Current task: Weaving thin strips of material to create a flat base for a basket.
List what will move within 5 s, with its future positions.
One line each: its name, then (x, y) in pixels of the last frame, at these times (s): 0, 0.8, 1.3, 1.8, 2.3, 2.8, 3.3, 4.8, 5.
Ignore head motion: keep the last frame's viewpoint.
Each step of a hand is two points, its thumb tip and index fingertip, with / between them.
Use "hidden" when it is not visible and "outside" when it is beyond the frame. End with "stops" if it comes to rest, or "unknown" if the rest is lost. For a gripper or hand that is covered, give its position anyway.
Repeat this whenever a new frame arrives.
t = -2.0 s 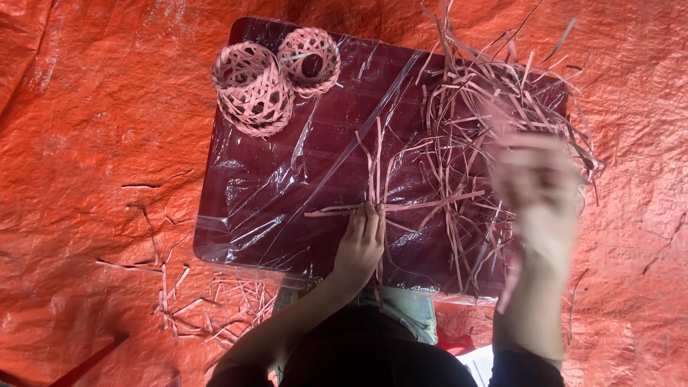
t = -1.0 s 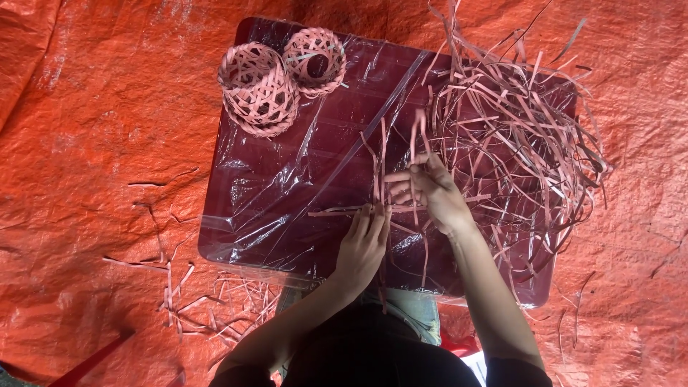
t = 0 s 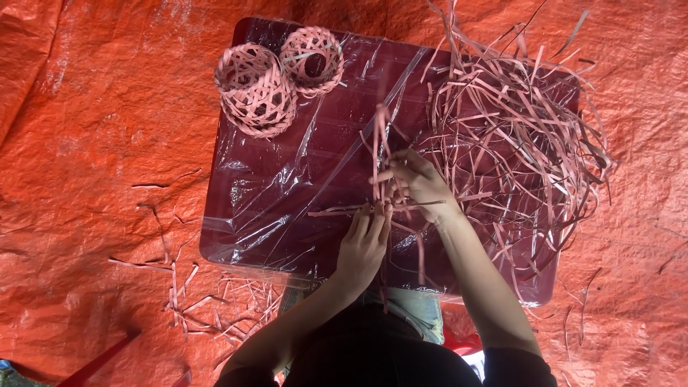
thin pink strip: (400, 191) (390, 182) (403, 185) (414, 192) (409, 203) (411, 219) (393, 201) stops
right hand: (393, 165)/(385, 163) (376, 167)/(368, 164) (397, 153)/(388, 153) (429, 172)/(422, 171) (422, 187)/(411, 190) (429, 196)/(420, 197) (482, 187)/(474, 190) (395, 192)/(389, 184) (402, 193)/(397, 189)

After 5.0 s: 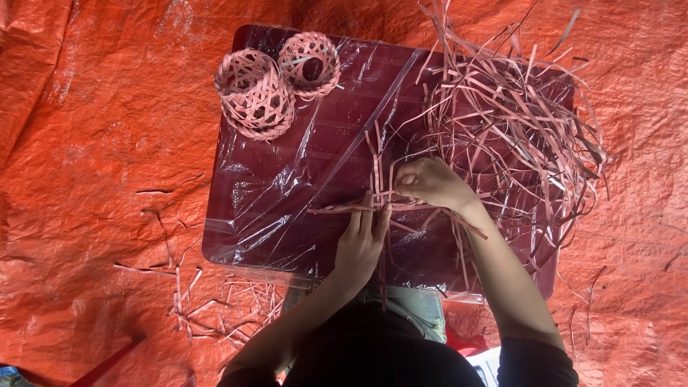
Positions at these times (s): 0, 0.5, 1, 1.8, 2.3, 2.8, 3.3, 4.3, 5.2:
left hand: (378, 220)/(388, 204) (375, 222)/(388, 205) (378, 223)/(387, 204) (382, 219)/(381, 205) (387, 224)/(372, 205) (386, 226)/(373, 206) (384, 226)/(373, 204) (371, 223)/(375, 203) (379, 225)/(379, 184)
right hand: (399, 193)/(394, 189) (394, 200)/(394, 198) (431, 189)/(426, 179) (388, 207)/(382, 199) (384, 212)/(379, 202) (384, 211)/(380, 206) (384, 210)/(382, 198) (387, 213)/(379, 199) (402, 218)/(379, 216)

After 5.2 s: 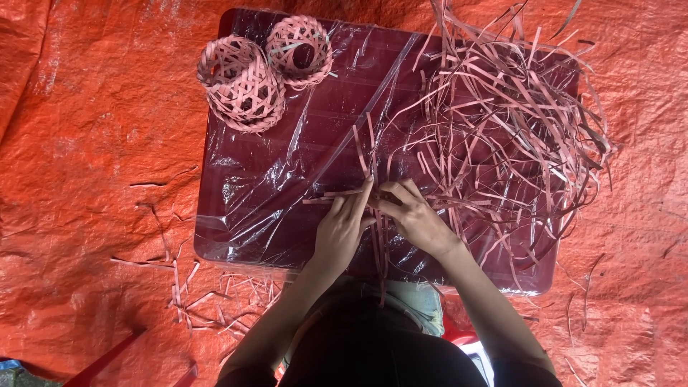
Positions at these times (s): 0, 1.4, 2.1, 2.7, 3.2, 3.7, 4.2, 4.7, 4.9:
left hand: (374, 219)/(374, 177) (381, 219)/(378, 194) (381, 220)/(377, 200) (364, 212)/(370, 205) (361, 212)/(371, 205) (364, 211)/(370, 206) (363, 207)/(366, 197) stops
right hand: (399, 211)/(374, 210) (384, 214)/(382, 190) (383, 213)/(383, 197) (393, 205)/(389, 205) (394, 206)/(394, 209) (395, 204)/(394, 208) (401, 209)/(389, 207) (390, 205)/(375, 198) (389, 205)/(377, 199)

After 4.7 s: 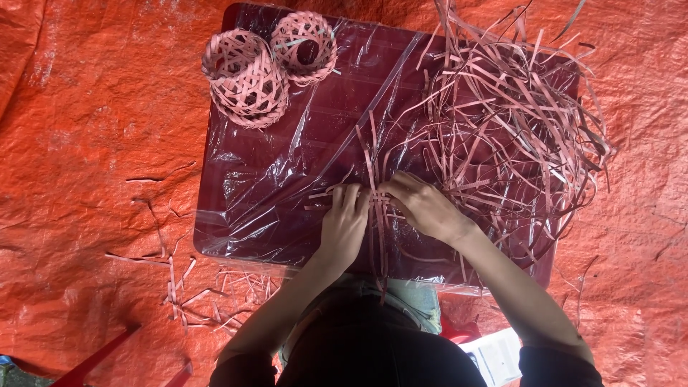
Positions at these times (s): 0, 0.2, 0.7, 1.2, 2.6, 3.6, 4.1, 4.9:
right hand: (393, 203)/(377, 195) (392, 202)/(379, 197) (393, 205)/(383, 201) (395, 202)/(384, 199) (397, 199)/(393, 193) (398, 195)/(390, 194) (392, 197)/(387, 197) (392, 200)/(383, 198)

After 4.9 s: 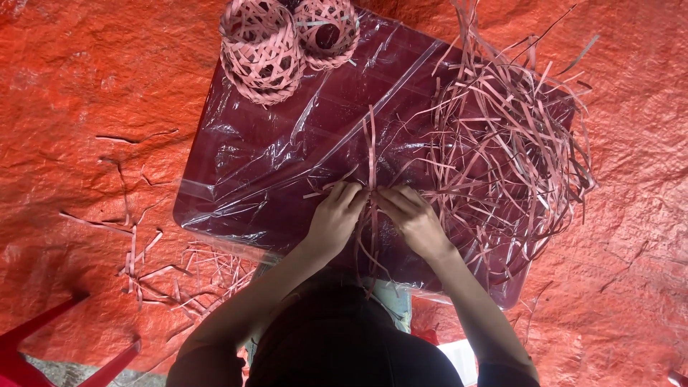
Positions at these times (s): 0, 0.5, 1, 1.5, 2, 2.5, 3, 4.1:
left hand: (358, 194)/(364, 194) (374, 206)/(362, 196) (375, 213)/(360, 201) (376, 211)/(368, 187) (376, 214)/(369, 188) (366, 208)/(366, 190) (357, 198)/(354, 195) (354, 178)/(363, 161)
right hand: (385, 203)/(376, 200) (386, 204)/(372, 201) (382, 202)/(373, 191) (380, 201)/(387, 187) (375, 210)/(375, 189) (373, 209)/(372, 188) (372, 208)/(372, 190) (386, 209)/(363, 197)

